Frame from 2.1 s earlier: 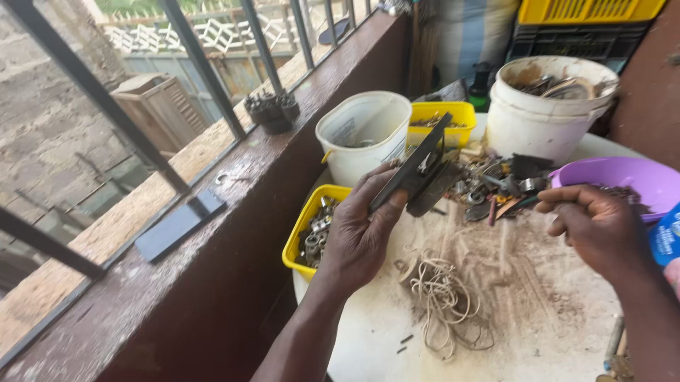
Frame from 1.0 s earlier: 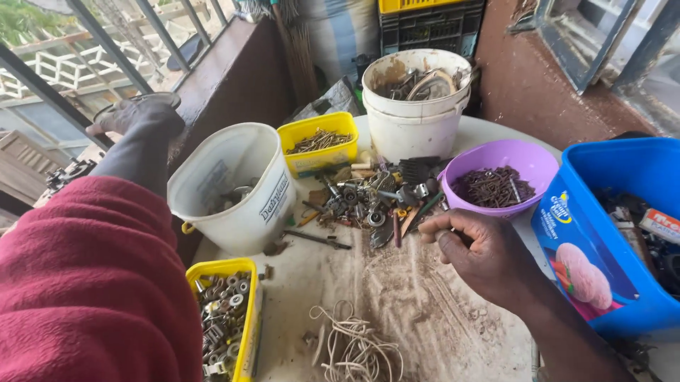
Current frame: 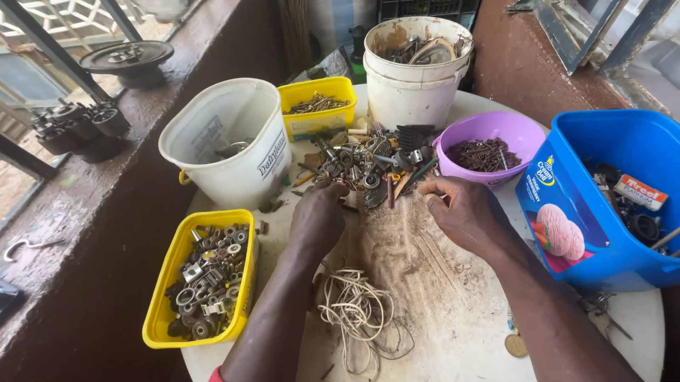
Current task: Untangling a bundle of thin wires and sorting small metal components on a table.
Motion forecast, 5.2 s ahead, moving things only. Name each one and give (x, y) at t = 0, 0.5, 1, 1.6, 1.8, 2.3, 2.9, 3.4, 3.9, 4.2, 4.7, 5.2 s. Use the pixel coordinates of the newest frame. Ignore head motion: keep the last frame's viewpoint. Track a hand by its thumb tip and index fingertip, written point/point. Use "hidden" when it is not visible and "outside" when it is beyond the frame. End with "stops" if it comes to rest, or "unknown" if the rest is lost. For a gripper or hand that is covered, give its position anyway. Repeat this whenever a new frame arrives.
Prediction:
tangled off-white string: (355, 308) (355, 308) (373, 273) (432, 186) (427, 187) (406, 219) stops
thin dark wire: (393, 340) (393, 340) (393, 340) (420, 254) (420, 254) (408, 254) (407, 222) (401, 198) (398, 197) (397, 190) (412, 208) (402, 187)
left hand: (337, 206)/(348, 196) (344, 201)/(349, 194) (360, 197)/(352, 197) (387, 243)/(395, 237) (393, 257)/(401, 239) (405, 254)/(401, 247) (403, 241)/(392, 237) (401, 228)/(383, 253) (412, 217)/(374, 162) (396, 207)/(392, 182) (398, 222)/(411, 212) (380, 197)/(382, 185)
right hand: (432, 198)/(419, 193) (408, 216)/(400, 211) (370, 272)/(351, 256) (445, 171)/(438, 166) (437, 173)/(431, 168) (418, 261)/(419, 252) (430, 219)/(427, 219) (427, 178)/(424, 183) (428, 174)/(421, 170) (425, 180)/(422, 174) (441, 179)/(444, 184) (438, 178)/(433, 195)

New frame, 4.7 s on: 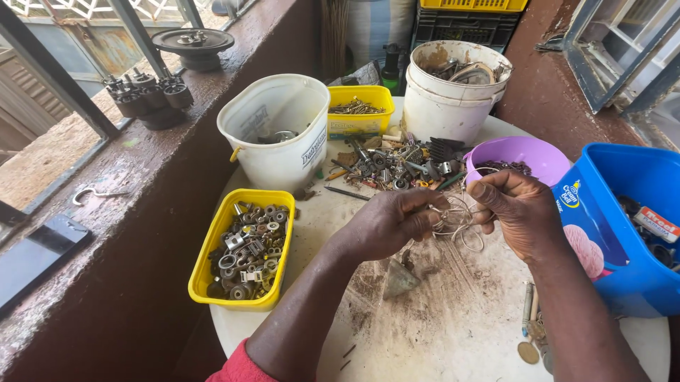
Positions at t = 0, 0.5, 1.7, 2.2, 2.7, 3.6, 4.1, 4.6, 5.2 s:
tangled off-white string: (450, 219) (450, 219) (450, 219) (438, 211) (447, 208) (443, 208) stops
thin dark wire: (452, 204) (442, 185) hidden (128, 146) stops
left hand: (437, 215)/(447, 209) (420, 192)/(418, 184) (76, 155)/(111, 161) (420, 231)/(400, 232) (406, 247)/(409, 252) (406, 240)/(403, 225) (417, 269)/(409, 253) (411, 264)/(423, 257) (411, 268)/(415, 263)
right hand: (474, 185)/(475, 191) (473, 183)/(463, 200) (466, 184)/(461, 185) (449, 220)/(438, 222) (432, 256)/(421, 257) (410, 265)/(406, 243) (419, 266)/(414, 253) (420, 260)/(419, 247) (436, 219)/(432, 201)

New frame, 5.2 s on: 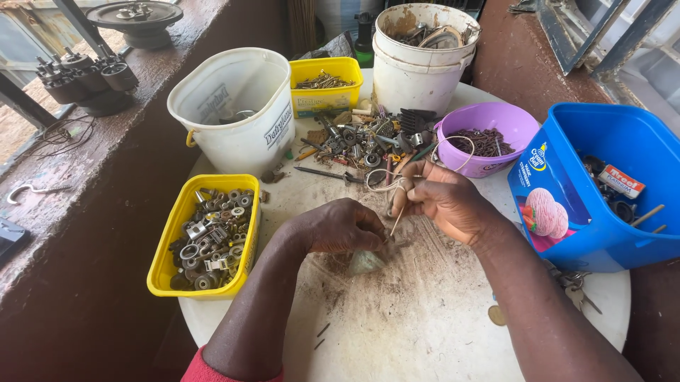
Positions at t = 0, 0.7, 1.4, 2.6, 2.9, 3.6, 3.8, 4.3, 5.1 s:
tangled off-white string: (402, 183) (407, 188) (390, 201) (426, 166) (422, 170) (399, 194) (403, 191) (397, 205) (362, 185)
left hand: (381, 247)/(386, 241) (398, 215)/(395, 201) (377, 178)/(382, 182) (356, 156)/(367, 166) (357, 156)/(359, 162) (397, 183)/(388, 185) (391, 178)/(389, 187) (380, 173)/(382, 178) (332, 151)/(340, 155)
right hand: (404, 195)/(400, 177) (422, 188)/(398, 162) (401, 195)/(390, 179) (460, 146)/(457, 148) (449, 149)/(449, 150) (410, 181)/(414, 166) (427, 178)/(420, 168) (405, 191)/(398, 177) (399, 217)/(390, 201)

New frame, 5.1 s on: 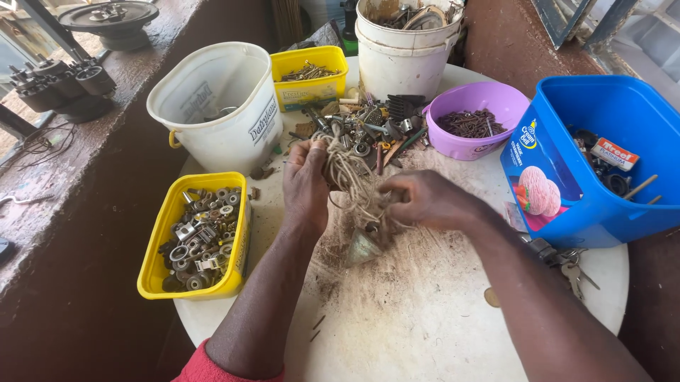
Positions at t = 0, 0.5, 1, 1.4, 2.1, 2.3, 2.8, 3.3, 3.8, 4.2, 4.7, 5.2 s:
tangled off-white string: (351, 176) (349, 175) (355, 171) (364, 183) (383, 163) (384, 171) (392, 166) (385, 170) (401, 176) (395, 171) (384, 180) (384, 181)
left hand: (317, 143)/(326, 147) (310, 141)/(318, 146) (329, 146)/(335, 142) (341, 144)/(344, 139) (300, 141)/(305, 132) (298, 145)/(306, 129) (357, 204)/(361, 197) (292, 133)/(293, 127) (266, 139)/(275, 132) (370, 165)/(371, 162) (368, 161)/(370, 168) (358, 155)/(362, 161)
right hand: (389, 206)/(380, 191) (418, 187)/(403, 177) (399, 199)/(394, 196) (388, 171)/(381, 171) (421, 153)/(414, 150) (413, 148)/(406, 139) (428, 151)/(423, 141) (443, 170)/(437, 161) (431, 163)/(428, 150) (410, 164)/(411, 149) (397, 172)/(394, 164) (408, 180)/(405, 168)

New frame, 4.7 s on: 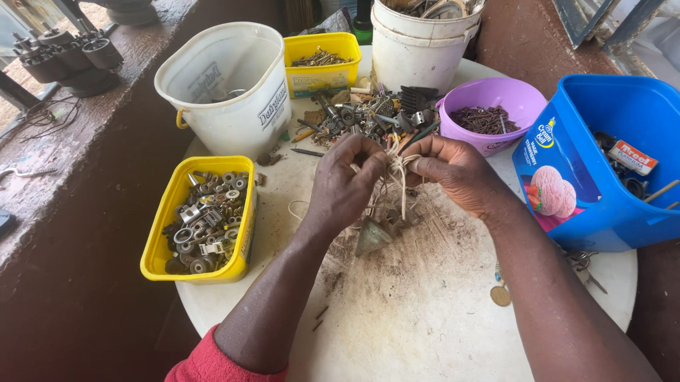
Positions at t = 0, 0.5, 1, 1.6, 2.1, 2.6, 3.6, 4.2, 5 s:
tangled off-white string: (395, 172) (395, 172) (391, 170) (394, 169) (393, 174) (390, 175) (383, 166) (383, 168) (374, 190)
left hand: (380, 152)/(382, 159) (371, 144)/(374, 151) (397, 161)/(390, 146) (380, 163)/(384, 161) (379, 161)/(380, 165) (383, 163)/(383, 168) (363, 160)/(367, 164) (370, 143)/(372, 144) (367, 135)/(356, 135)
right hand: (408, 165)/(405, 157) (419, 173)/(416, 160) (404, 163)/(401, 155) (401, 154)/(400, 156) (404, 154)/(409, 148) (393, 168)/(396, 164) (422, 160)/(413, 157) (452, 122)/(441, 127) (391, 170)/(391, 172)

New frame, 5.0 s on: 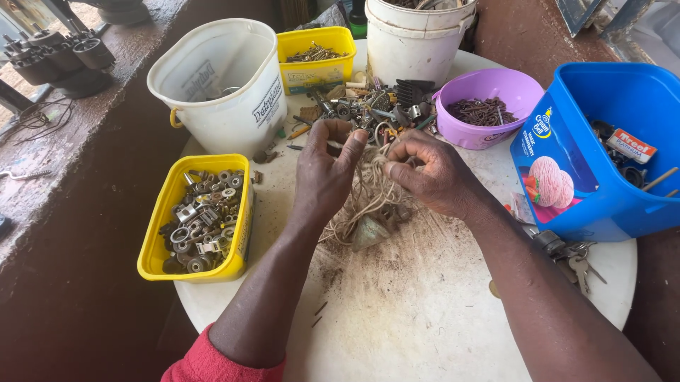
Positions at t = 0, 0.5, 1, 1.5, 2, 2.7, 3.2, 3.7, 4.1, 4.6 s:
tangled off-white string: (370, 186) (386, 176) (389, 176) (397, 159) (385, 170) (389, 171) (381, 180) (370, 176) (378, 186) (382, 176)
left hand: (361, 131)/(350, 131) (382, 165)/(387, 150) (386, 161)/(384, 158) (384, 154)/(376, 158) (378, 156)/(378, 153) (389, 166)/(380, 165) (385, 161)/(378, 165) (366, 150)/(361, 156) (374, 156)/(370, 165) (371, 145)/(364, 139)
right hand: (387, 166)/(387, 167) (390, 168)/(392, 167) (409, 155)/(407, 156) (406, 139)/(411, 138) (398, 166)/(399, 164) (406, 153)/(403, 158) (388, 169)/(390, 151) (427, 142)/(427, 137) (392, 156)/(389, 151) (407, 141)/(404, 138)

